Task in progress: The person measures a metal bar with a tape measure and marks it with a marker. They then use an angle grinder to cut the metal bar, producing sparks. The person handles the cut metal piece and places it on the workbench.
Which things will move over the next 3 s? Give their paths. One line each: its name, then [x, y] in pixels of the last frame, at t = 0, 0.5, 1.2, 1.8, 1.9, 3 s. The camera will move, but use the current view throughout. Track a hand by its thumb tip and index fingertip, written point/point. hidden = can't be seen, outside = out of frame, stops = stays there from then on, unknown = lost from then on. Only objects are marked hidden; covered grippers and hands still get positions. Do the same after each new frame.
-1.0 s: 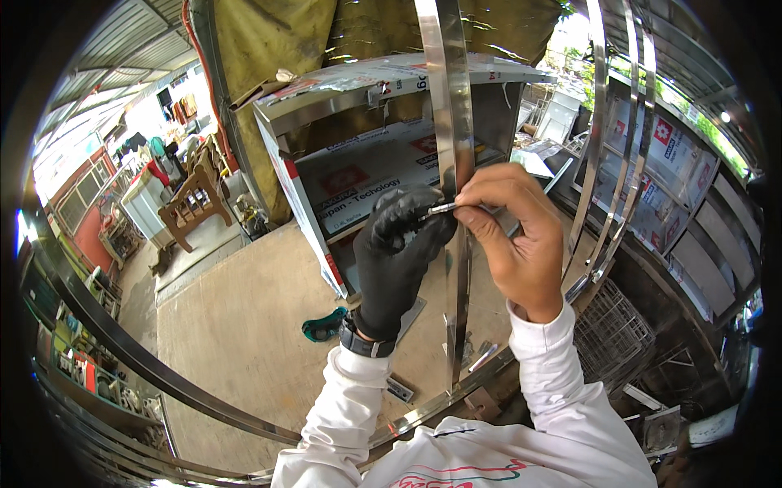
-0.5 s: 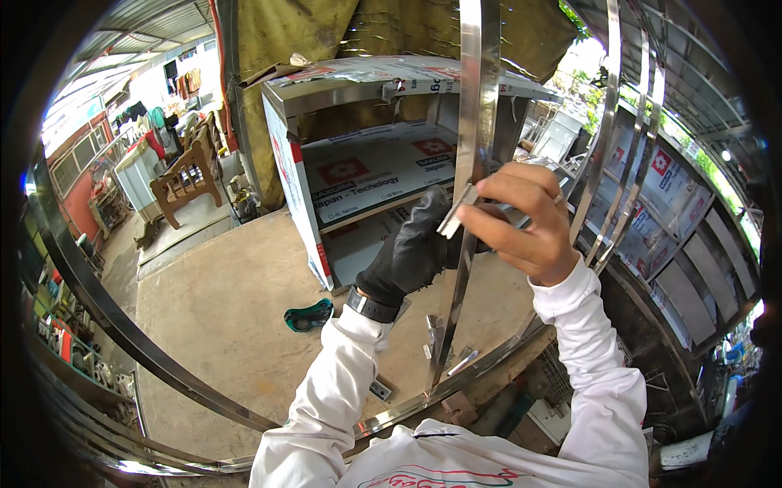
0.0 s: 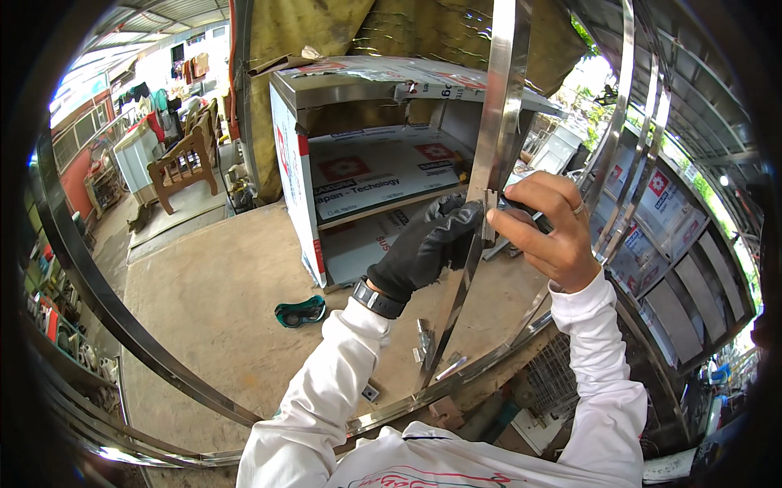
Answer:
small steel hinge: [490, 216] [485, 208] [481, 210] [479, 210] [477, 209] [381, 376]
left hand: [467, 205]/[478, 221] [464, 199]/[473, 191] [462, 204]/[470, 201] [459, 225]/[478, 210] [459, 226]/[477, 209] [377, 385]/[376, 379]
right hand: [507, 222]/[497, 215] [489, 216]/[493, 212] [485, 216]/[487, 215] [466, 221]/[486, 219] [466, 220]/[486, 218] [381, 386]/[384, 382]

